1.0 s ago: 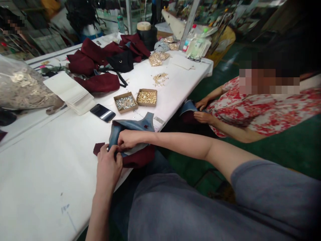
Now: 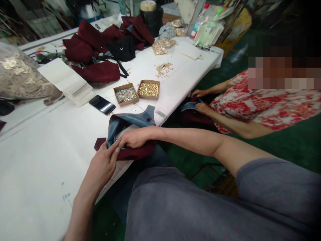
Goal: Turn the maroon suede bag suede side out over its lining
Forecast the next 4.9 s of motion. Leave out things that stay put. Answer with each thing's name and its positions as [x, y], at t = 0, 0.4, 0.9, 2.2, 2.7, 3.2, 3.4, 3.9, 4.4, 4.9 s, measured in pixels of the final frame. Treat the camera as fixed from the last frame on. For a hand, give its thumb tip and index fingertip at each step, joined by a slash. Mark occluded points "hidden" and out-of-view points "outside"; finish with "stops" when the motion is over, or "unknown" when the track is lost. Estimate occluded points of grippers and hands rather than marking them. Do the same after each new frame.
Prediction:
maroon suede bag with blue lining: [129, 136] [128, 137] [125, 137] [127, 139] [127, 141] [127, 141] [127, 140] [127, 140] [124, 139] [123, 147]
left hand: [118, 148]/[120, 139] [114, 153]/[116, 150] [111, 159]/[113, 153] [113, 165]/[118, 159] [113, 164]/[121, 155] [112, 166]/[121, 158] [112, 166]/[121, 158] [112, 167]/[120, 157] [113, 169]/[118, 155] [116, 175]/[110, 165]
right hand: [128, 145]/[126, 152] [123, 148]/[121, 147] [121, 144]/[123, 149] [122, 150]/[120, 152] [126, 153]/[123, 157] [125, 154]/[121, 157] [124, 154]/[121, 156] [126, 151]/[124, 148] [101, 146]/[95, 144] [111, 150]/[111, 152]

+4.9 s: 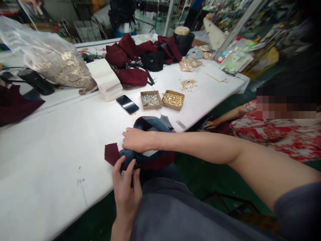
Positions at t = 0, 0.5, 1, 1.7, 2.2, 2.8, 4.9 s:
maroon suede bag with blue lining: [145, 147] [150, 148] [155, 150] [217, 171] [260, 168] [225, 146] [208, 148]
left hand: [136, 172]/[135, 160] [137, 165]/[135, 159] [146, 169]/[137, 158] [223, 193]/[192, 148] [258, 176]/[221, 133] [221, 140]/[204, 134] [182, 127]/[176, 126]
right hand: [131, 147]/[131, 149] [133, 152]/[135, 155] unknown

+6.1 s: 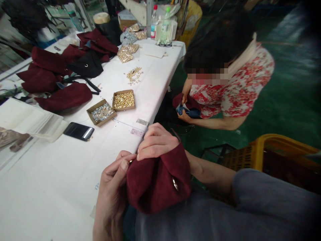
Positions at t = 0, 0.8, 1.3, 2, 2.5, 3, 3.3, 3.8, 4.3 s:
maroon suede bag with blue lining: [159, 177] [159, 183] [159, 191] [161, 192] [152, 182] [149, 200] [154, 204] [150, 163] [120, 164]
small gold stud: [131, 161] [129, 168] [128, 173] [131, 170] [124, 168] [126, 185] [135, 176] hidden hidden
left hand: [128, 161]/[135, 162] [125, 172]/[133, 158] [127, 172]/[129, 171] [125, 179]/[131, 174] [118, 181]/[118, 162] [118, 189]/[122, 167] [110, 209]/[125, 166] [125, 208]/[115, 179] [88, 198]/[110, 176]
right hand: [141, 163]/[139, 162] [142, 163]/[137, 161] [143, 171]/[136, 171] [142, 169]/[138, 169] [136, 165]/[133, 166] [141, 178]/[135, 174] [146, 162]/[147, 159] unknown

